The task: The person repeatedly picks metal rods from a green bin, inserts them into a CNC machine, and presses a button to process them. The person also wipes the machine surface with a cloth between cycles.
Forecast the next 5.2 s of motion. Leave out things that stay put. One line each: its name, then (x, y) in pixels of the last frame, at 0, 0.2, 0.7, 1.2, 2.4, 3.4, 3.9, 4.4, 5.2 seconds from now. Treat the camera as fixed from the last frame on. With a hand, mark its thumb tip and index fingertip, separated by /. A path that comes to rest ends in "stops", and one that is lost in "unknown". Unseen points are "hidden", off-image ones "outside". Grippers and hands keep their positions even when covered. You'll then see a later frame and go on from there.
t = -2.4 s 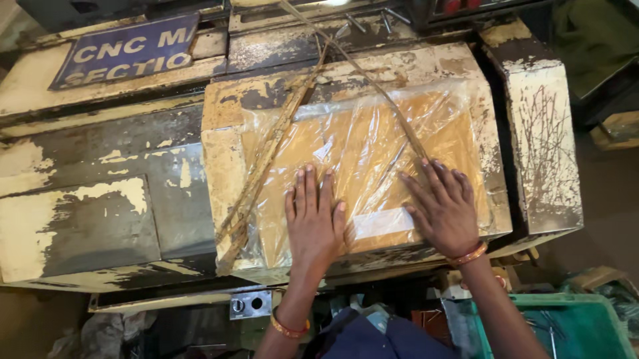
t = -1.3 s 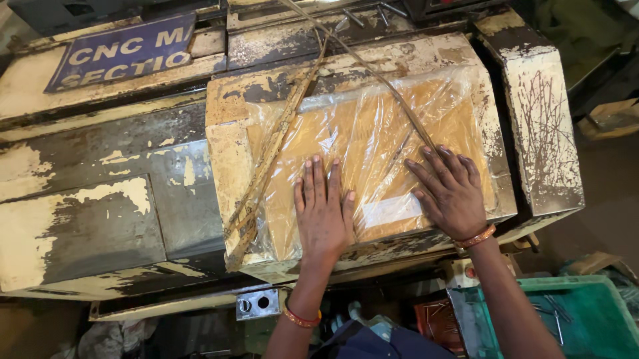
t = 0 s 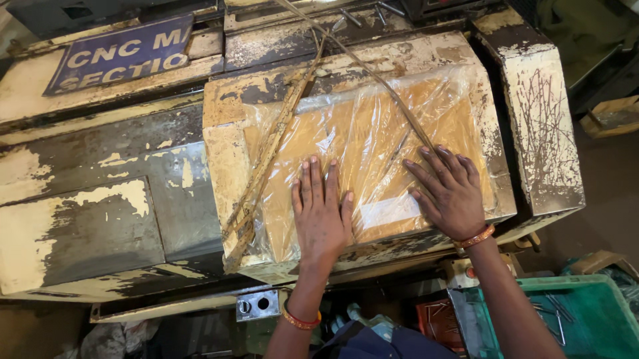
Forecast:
right hand: (413, 191)/(409, 161) (413, 191)/(410, 161) (414, 191)/(410, 161) (414, 190)/(409, 160) (414, 191)/(410, 162) (412, 191)/(408, 161) (414, 192)/(411, 162) (418, 190)/(414, 161) (427, 190)/(421, 159)

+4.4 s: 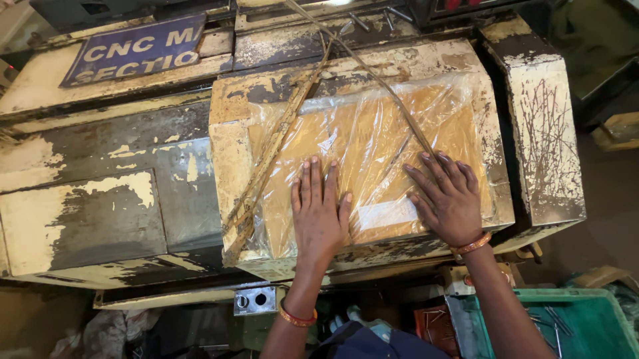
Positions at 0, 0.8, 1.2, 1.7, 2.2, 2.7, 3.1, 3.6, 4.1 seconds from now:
left hand: (347, 194)/(330, 163) (354, 193)/(337, 162) (356, 193)/(340, 162) (364, 228)/(364, 211) (451, 311)/(457, 300) outside outside outside (470, 290)/(469, 283)
right hand: (412, 195)/(409, 165) (420, 195)/(416, 164) (422, 194)/(419, 164) (425, 209)/(422, 180) (495, 330)/(497, 307) outside outside outside outside

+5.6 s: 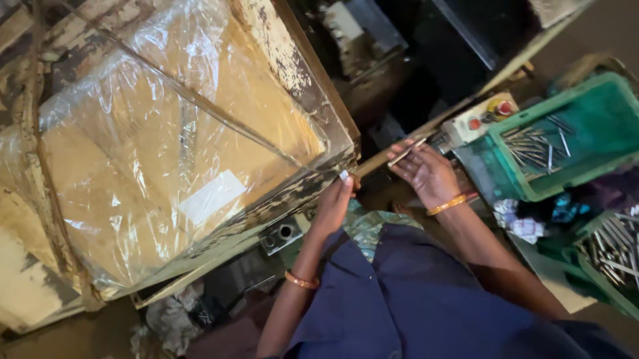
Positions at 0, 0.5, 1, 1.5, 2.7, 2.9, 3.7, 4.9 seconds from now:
sliding machine door with plastic-covered cardboard: (155, 155) (120, 174) (116, 180) stops
shiny metal rod: (406, 153) (344, 114) (303, 55) (298, 49) hidden hidden (284, 34) (275, 25)
shiny metal rod: hidden (277, 19) (285, 14) (287, 10) (532, 146) hidden hidden hidden
left hand: (349, 178)/(357, 185) (308, 199)/(317, 204) (315, 193)/(321, 193) (313, 193)/(319, 196) (283, 208)/(305, 217) (285, 208)/(306, 214) (300, 196)/(305, 200) (283, 218)/(301, 222)
right hand: (419, 148)/(409, 143) (340, 84)/(329, 90) (279, 5)/(279, 16) outside/(284, 9) (523, 153)/(527, 149) (525, 149)/(528, 147) (296, 14)/(289, 10) (272, 3)/(279, 13)

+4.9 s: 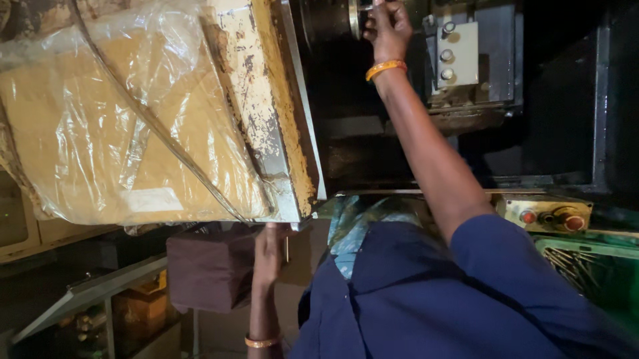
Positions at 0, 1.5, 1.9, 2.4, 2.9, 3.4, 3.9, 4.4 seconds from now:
sliding machine door with plastic-covered cardboard: (125, 120) (125, 120) (125, 120) (125, 120) (125, 120) (123, 110) (243, 91) (346, 87)
shiny metal rod: (369, 8) (365, 9) (367, 8) (368, 8) (350, 13) hidden hidden hidden
left hand: (273, 223)/(289, 228) (274, 214)/(267, 206) (276, 213)/(273, 217) (299, 224)/(305, 218) (282, 224)/(301, 223) (312, 235)/(329, 232) (435, 231)/(439, 230) (574, 234)/(530, 243)
right hand: outside/(380, 2) outside/(376, 6) outside/(372, 2) outside (389, 187)/(389, 182) (454, 229)/(467, 223) (467, 219)/(475, 216) (609, 267)/(619, 258)

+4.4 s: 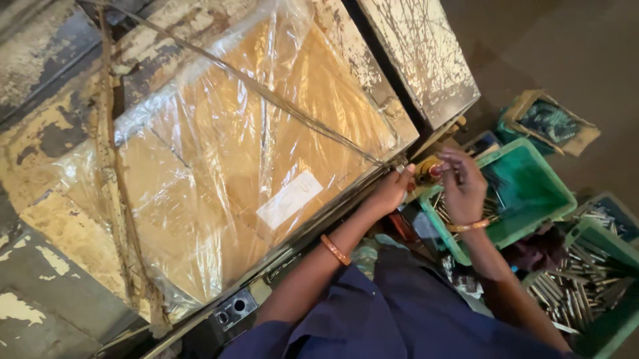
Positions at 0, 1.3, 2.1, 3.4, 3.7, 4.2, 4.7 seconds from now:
sliding machine door with plastic-covered cardboard: (225, 165) (240, 143) stops
left hand: (418, 160)/(414, 185) (227, 202)/(196, 176) (224, 209)/(184, 184) unknown
right hand: (444, 165)/(442, 156) (298, 161)/(270, 131) (291, 166)/(264, 139) stops

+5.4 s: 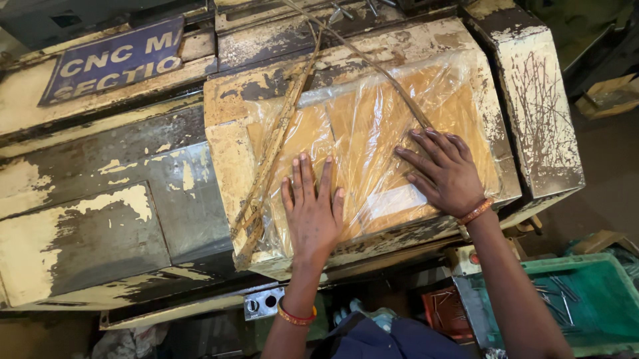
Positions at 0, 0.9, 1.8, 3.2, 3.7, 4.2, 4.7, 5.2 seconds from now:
sliding machine door with plastic-covered cardboard: (359, 150) (359, 150) (359, 150) (359, 150) (359, 150) (359, 150) (359, 150) (347, 162)
shiny metal rod: hidden hidden hidden hidden hidden outside (608, 293) (533, 283)
left hand: (339, 189)/(326, 157) (340, 188)/(326, 157) (340, 189)/(326, 157) (478, 316)/(492, 311) outside (497, 338)/(513, 337) (496, 242)/(487, 239) (500, 219)/(497, 244)
right hand: (408, 176)/(398, 149) (408, 175)/(400, 148) (408, 175)/(400, 149) (600, 351)/(599, 332) outside outside (623, 299)/(623, 290) (545, 287)/(540, 275)

